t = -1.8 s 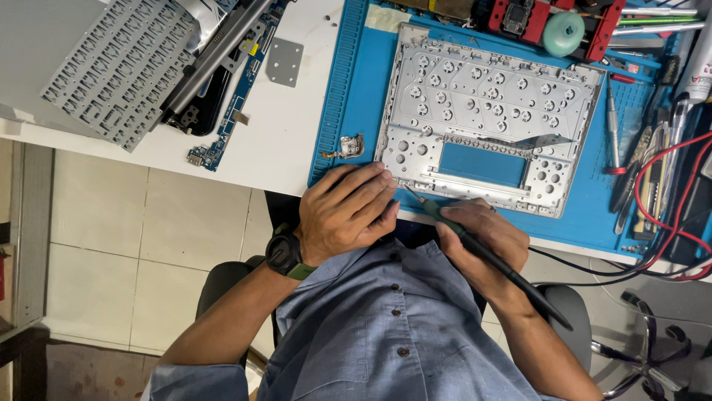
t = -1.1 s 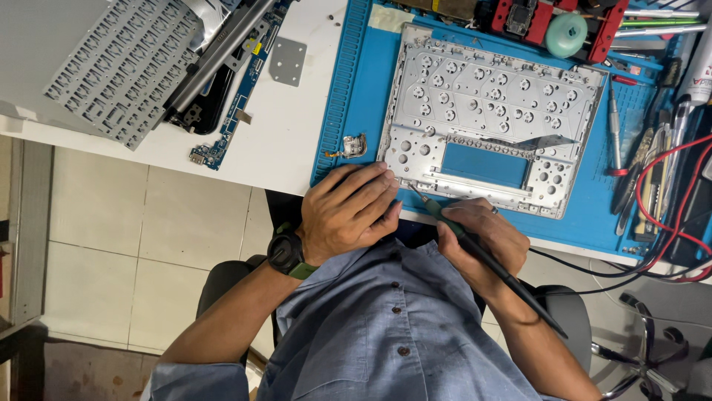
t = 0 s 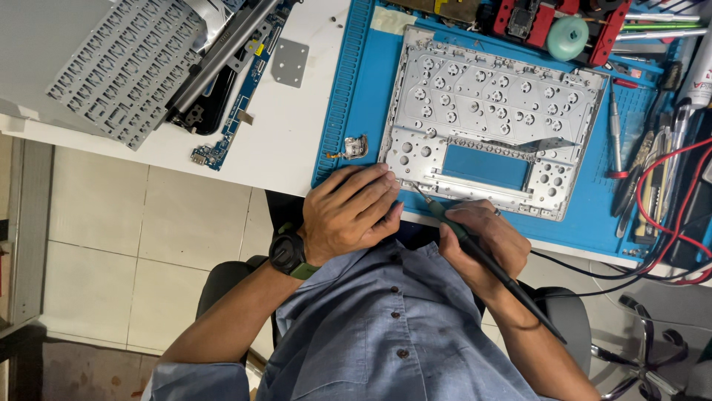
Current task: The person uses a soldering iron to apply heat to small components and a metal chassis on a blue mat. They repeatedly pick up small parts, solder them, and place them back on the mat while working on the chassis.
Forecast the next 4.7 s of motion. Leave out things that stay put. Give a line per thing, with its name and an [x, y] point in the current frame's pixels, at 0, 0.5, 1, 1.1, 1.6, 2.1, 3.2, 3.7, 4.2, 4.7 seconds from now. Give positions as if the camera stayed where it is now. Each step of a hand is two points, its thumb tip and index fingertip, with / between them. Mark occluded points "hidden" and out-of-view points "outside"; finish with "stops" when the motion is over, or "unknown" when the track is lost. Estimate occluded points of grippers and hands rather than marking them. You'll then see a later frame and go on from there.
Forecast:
green and black soldering iron: [466, 241] [457, 240] [461, 241] [457, 240] [463, 242] [459, 240] [459, 243] [671, 297] [633, 274] [612, 265]
left hand: [403, 203]/[398, 190] [403, 202]/[397, 189] [404, 202]/[398, 189] [404, 202]/[398, 189] [404, 202]/[398, 189] [403, 202]/[398, 190] [405, 205]/[399, 190] [407, 202]/[421, 185] [420, 201]/[420, 191] [554, 260]/[551, 200]
right hand: [439, 223]/[446, 214] [431, 225]/[437, 218] [436, 224]/[443, 217] [433, 225]/[439, 219] [438, 224]/[444, 219] [435, 224]/[441, 217] [432, 225]/[439, 220] [675, 276]/[679, 266] [631, 253]/[637, 235] [598, 236]/[609, 228]

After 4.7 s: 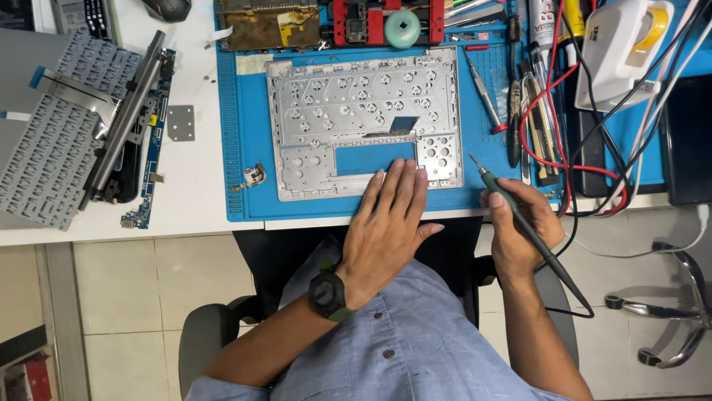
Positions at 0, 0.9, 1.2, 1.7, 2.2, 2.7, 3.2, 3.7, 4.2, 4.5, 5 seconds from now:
green and black soldering iron: [515, 214] [521, 207] [528, 221] [381, 222] [312, 226] stops
left hand: [449, 225]/[426, 171] [220, 206]/[176, 195] [240, 181]/[239, 175] [256, 187]/[250, 176] [253, 182]/[245, 177] stops
right hand: [493, 191]/[503, 181] [504, 183]/[519, 173] [514, 195]/[526, 189] [349, 214]/[355, 201] [289, 214]/[285, 205] [287, 212]/[280, 203] stops

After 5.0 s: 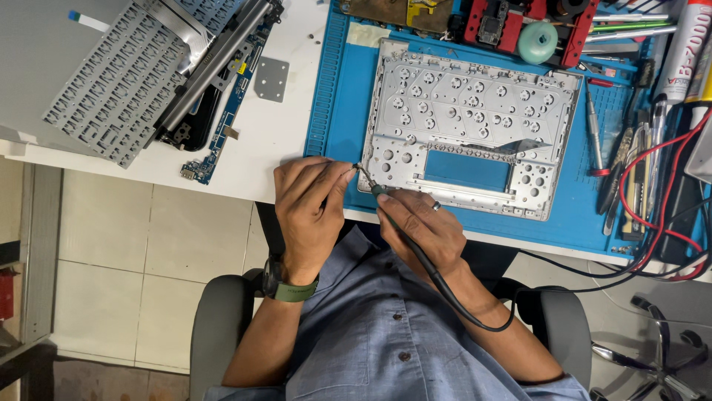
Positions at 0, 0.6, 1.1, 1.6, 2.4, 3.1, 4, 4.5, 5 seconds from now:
green and black soldering iron: [403, 228] [402, 229] [405, 228] [471, 241] [464, 243] stops
small metal hinge part: [354, 166] [355, 165] [353, 172] [346, 169] [333, 163] stops
left hand: [349, 162]/[347, 154] [350, 165]/[349, 157] [345, 169]/[349, 162] [351, 168]/[344, 150] [398, 213]/[398, 195] [401, 206]/[402, 192] stops
right hand: [379, 209]/[378, 202] [378, 207]/[377, 198] [383, 208]/[383, 202] [441, 227]/[450, 223] [436, 229]/[444, 223] stops

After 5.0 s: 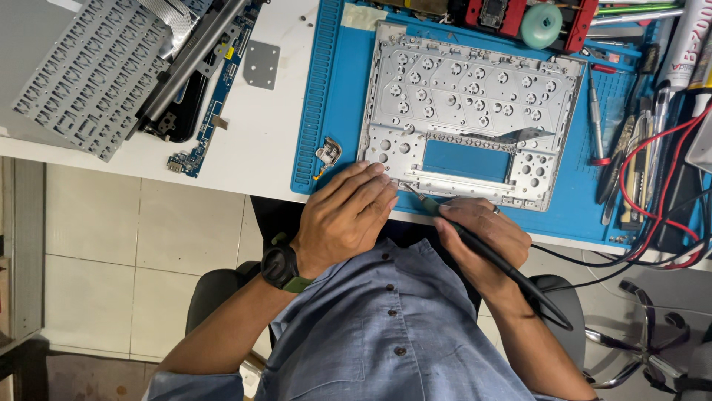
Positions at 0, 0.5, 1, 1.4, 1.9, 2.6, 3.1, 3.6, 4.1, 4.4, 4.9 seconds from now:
green and black soldering iron: [464, 234] [464, 235] [459, 236] [460, 235] [466, 236] [474, 233] [462, 237] [456, 241] [463, 240] [461, 238] [453, 244]
left hand: [396, 196]/[397, 187] [396, 195]/[396, 188] [395, 195]/[396, 187] [396, 194]/[397, 187] [396, 194]/[396, 186] [391, 197]/[393, 189] [405, 208]/[405, 185] [410, 214]/[405, 188] [404, 207]/[403, 186] stops
right hand: [435, 219]/[442, 215] [436, 221]/[443, 218] [431, 218]/[438, 215] [433, 217]/[440, 214] [437, 218]/[446, 215] [447, 222]/[454, 214] [436, 226]/[439, 219] [437, 237]/[429, 233] [442, 235]/[437, 231] [440, 237]/[434, 229] [432, 236]/[426, 241]

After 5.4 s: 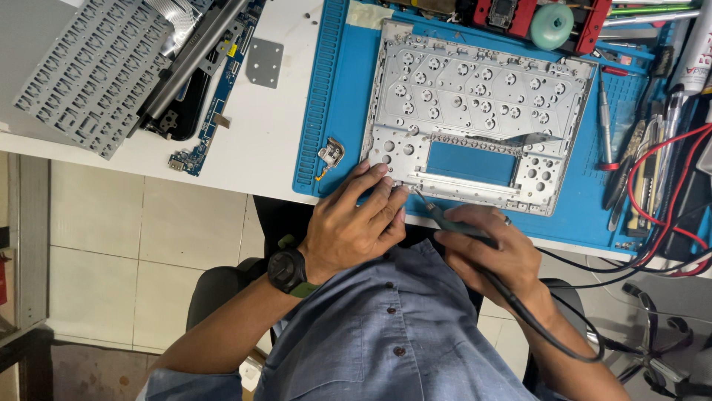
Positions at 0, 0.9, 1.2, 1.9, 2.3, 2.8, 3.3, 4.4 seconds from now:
green and black soldering iron: [465, 246] [475, 236] [475, 237] [476, 233] [479, 228] [469, 245] stops
right hand: [444, 245]/[437, 240] [445, 226]/[452, 218] [445, 225]/[453, 219] [446, 223]/[453, 216] [448, 213]/[458, 204] [438, 232]/[442, 225] [445, 234]/[440, 232] [441, 230]/[436, 230]

